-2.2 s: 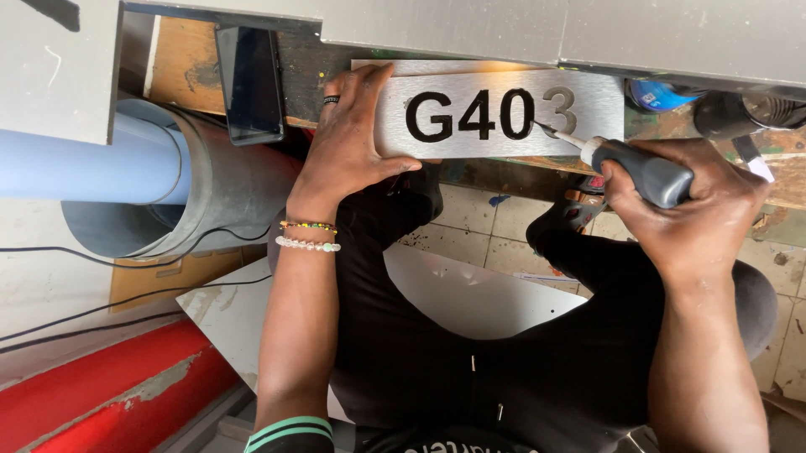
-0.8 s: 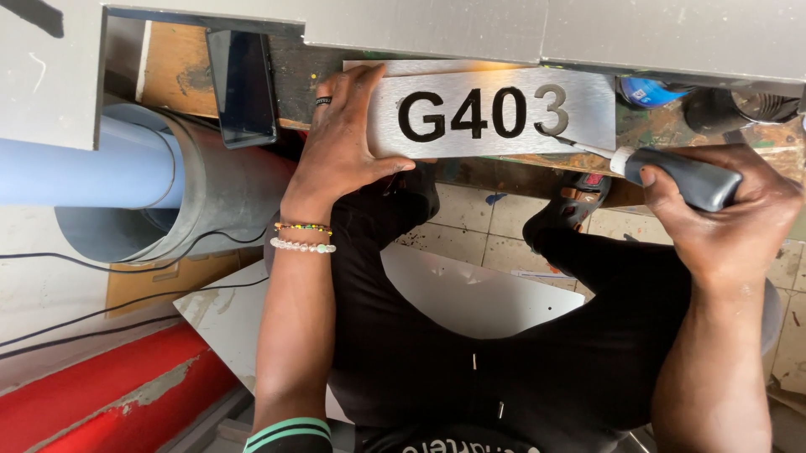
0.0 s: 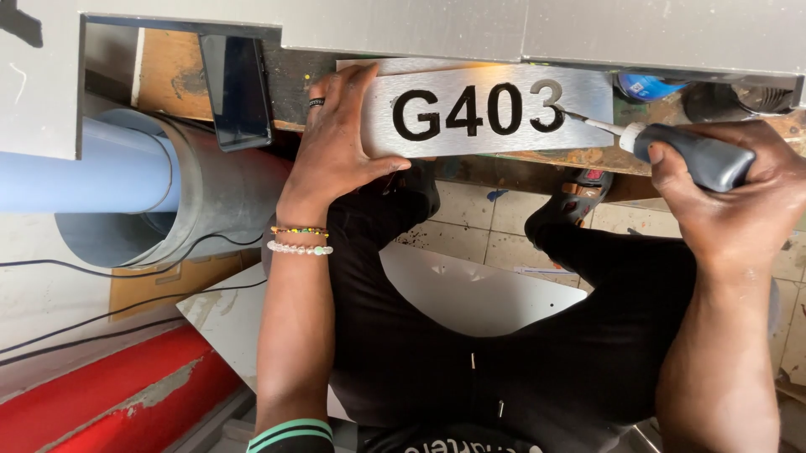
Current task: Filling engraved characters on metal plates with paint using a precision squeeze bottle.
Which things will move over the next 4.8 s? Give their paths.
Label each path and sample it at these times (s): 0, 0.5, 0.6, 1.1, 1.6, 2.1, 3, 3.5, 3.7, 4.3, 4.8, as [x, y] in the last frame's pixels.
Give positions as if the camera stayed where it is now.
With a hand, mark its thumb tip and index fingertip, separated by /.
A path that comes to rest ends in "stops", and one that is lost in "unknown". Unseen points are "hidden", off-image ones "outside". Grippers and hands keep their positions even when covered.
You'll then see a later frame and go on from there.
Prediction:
squeeze bottle of black paint: [690, 155] [682, 140] [683, 137] [662, 126] [653, 131] [653, 130] [696, 156] [660, 141] [640, 162] [656, 134] [652, 128]
metal plate engraved G403: [489, 111] [488, 110] [488, 110] [488, 109] [488, 109] [488, 110] [488, 108] [476, 116] [469, 118] [452, 128] [437, 166]
left hand: [413, 169]/[376, 67] [414, 169]/[376, 67] [413, 169]/[376, 67] [413, 170]/[376, 67] [413, 170]/[376, 66] [414, 169]/[377, 67] [411, 169]/[376, 66] [396, 180]/[362, 81] [394, 183]/[356, 82] [374, 203]/[350, 106] [356, 235]/[336, 142]
right hand: [658, 141]/[687, 130] [650, 128]/[679, 113] [653, 126]/[677, 109] [633, 113]/[651, 97] [625, 121]/[648, 106] [627, 119]/[650, 103] [725, 158]/[688, 158] [663, 165]/[653, 147] [622, 182]/[634, 148] [620, 132]/[669, 116] [622, 155]/[687, 130]

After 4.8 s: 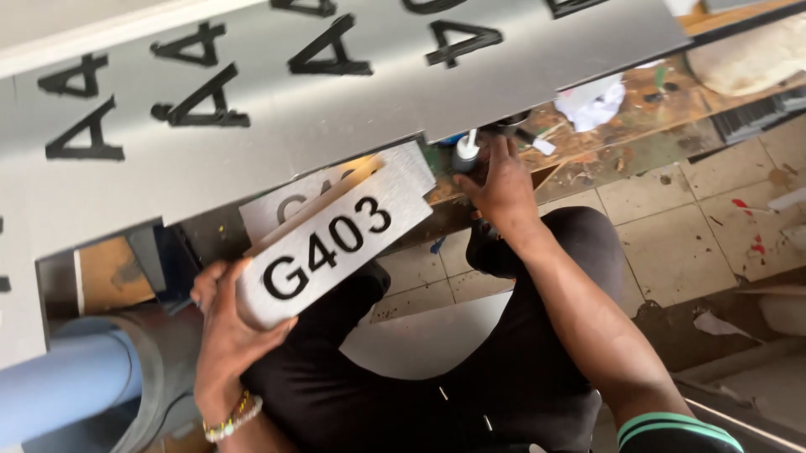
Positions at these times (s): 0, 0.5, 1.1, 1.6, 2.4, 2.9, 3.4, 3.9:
metal plate engraved G403: [335, 245] [385, 296] [280, 321] outside outside outside outside outside
left hand: [294, 327]/[248, 263] [312, 375]/[282, 293] outside outside outside outside outside outside
right hand: [459, 179]/[484, 147] [489, 239]/[488, 277] [492, 190]/[473, 216] [292, 128]/[276, 179] outside/[204, 47] [45, 62]/outside [129, 66]/outside [97, 51]/outside

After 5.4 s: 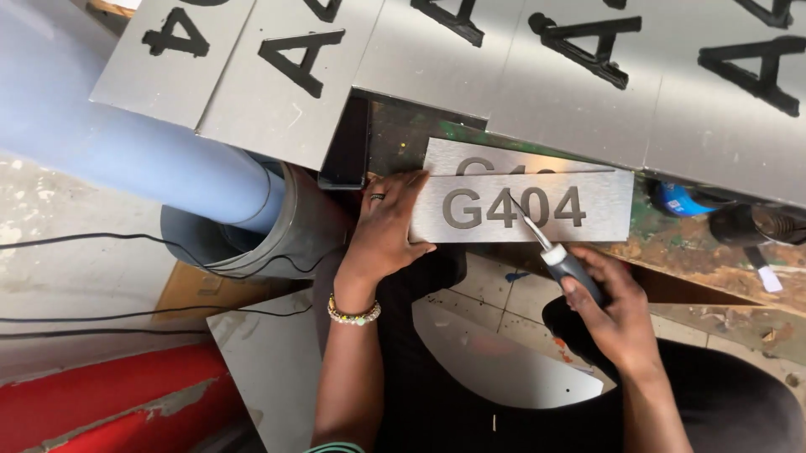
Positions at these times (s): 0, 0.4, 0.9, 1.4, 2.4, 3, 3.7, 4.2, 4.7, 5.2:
squeeze bottle of black paint: [573, 274] [567, 247] [558, 242] [538, 241] [546, 270] [563, 266] [549, 257] [562, 256] [560, 260] [581, 258]
right hand: [568, 281]/[572, 252] [559, 242]/[569, 236] [542, 236]/[565, 229] [522, 235]/[544, 228] [529, 262]/[551, 250] [543, 256]/[567, 247] [531, 248]/[553, 237] [544, 248]/[566, 237] [541, 252]/[565, 242] [561, 251]/[587, 242]

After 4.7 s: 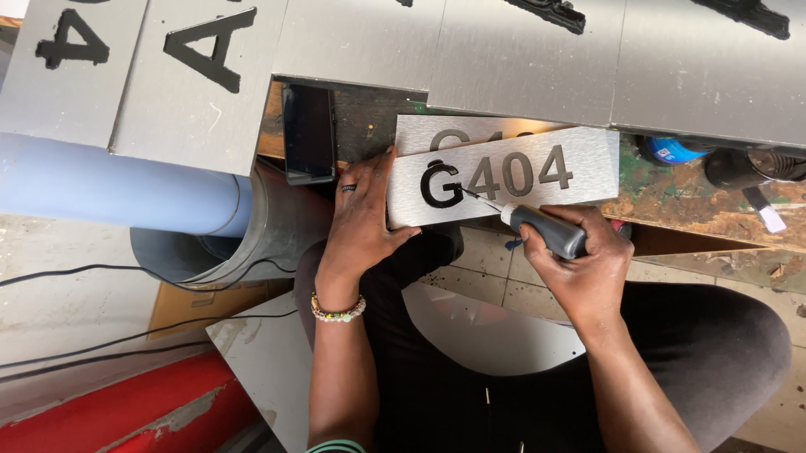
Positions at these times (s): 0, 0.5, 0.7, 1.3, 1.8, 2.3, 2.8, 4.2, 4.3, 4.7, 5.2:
squeeze bottle of black paint: [547, 230] [569, 225] [567, 222] [576, 213] [580, 238] [588, 238] [563, 237] [585, 246] [582, 246] [602, 236] [598, 218]
right hand: [524, 225]/[548, 212] [545, 221]/[571, 208] [544, 217]/[572, 206] [552, 207]/[580, 198] [562, 232]/[586, 217] [569, 233]/[593, 218] [539, 228]/[565, 219] [566, 242]/[589, 227] [564, 242]/[589, 227] [582, 229]/[609, 218] [579, 210]/[608, 202]

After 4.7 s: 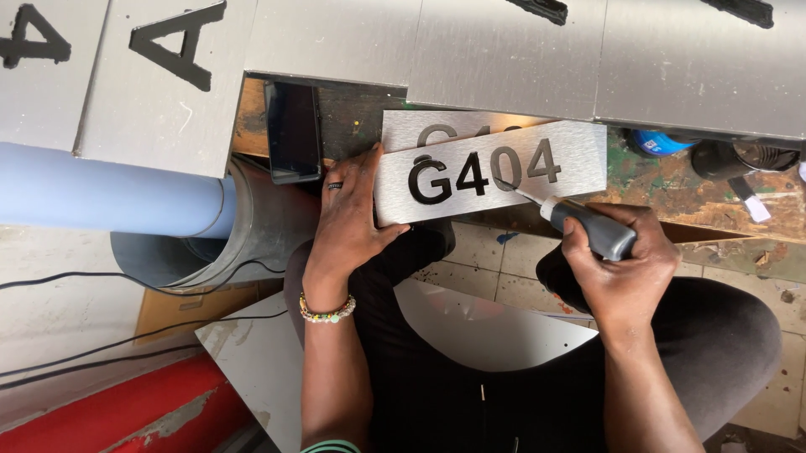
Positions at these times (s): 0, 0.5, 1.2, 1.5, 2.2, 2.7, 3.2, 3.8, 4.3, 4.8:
squeeze bottle of black paint: [592, 228] [587, 210] [603, 209] [608, 224] [604, 239] [589, 225] [625, 228] [640, 214] [645, 200] [652, 206]
right hand: [572, 222]/[598, 209] [568, 202]/[597, 194] [584, 200]/[612, 194] [591, 213]/[619, 205] [588, 230]/[615, 222] [572, 218]/[598, 208] [605, 218]/[631, 219] [624, 203]/[648, 203] [632, 187]/[654, 190] [637, 197]/[659, 198]

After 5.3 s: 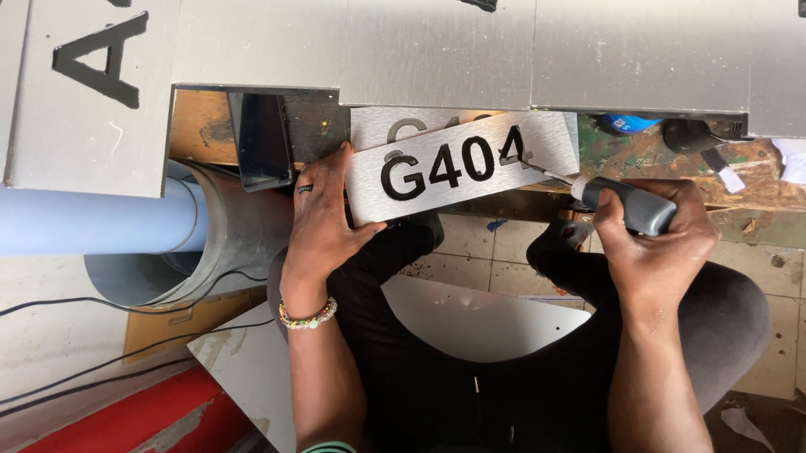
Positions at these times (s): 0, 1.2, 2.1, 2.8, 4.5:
squeeze bottle of black paint: [627, 205] [614, 204] [646, 180] [639, 173] [684, 239]
metal plate engraved G404: [462, 164] [463, 163] [462, 172] [462, 218] outside
left hand: [386, 227]/[344, 149] [385, 228]/[344, 148] [389, 243]/[346, 150] [390, 311]/[364, 225] outside
right hand: [612, 194]/[635, 190] [598, 192]/[623, 189] [646, 187]/[651, 173] [608, 176]/[643, 160] outside

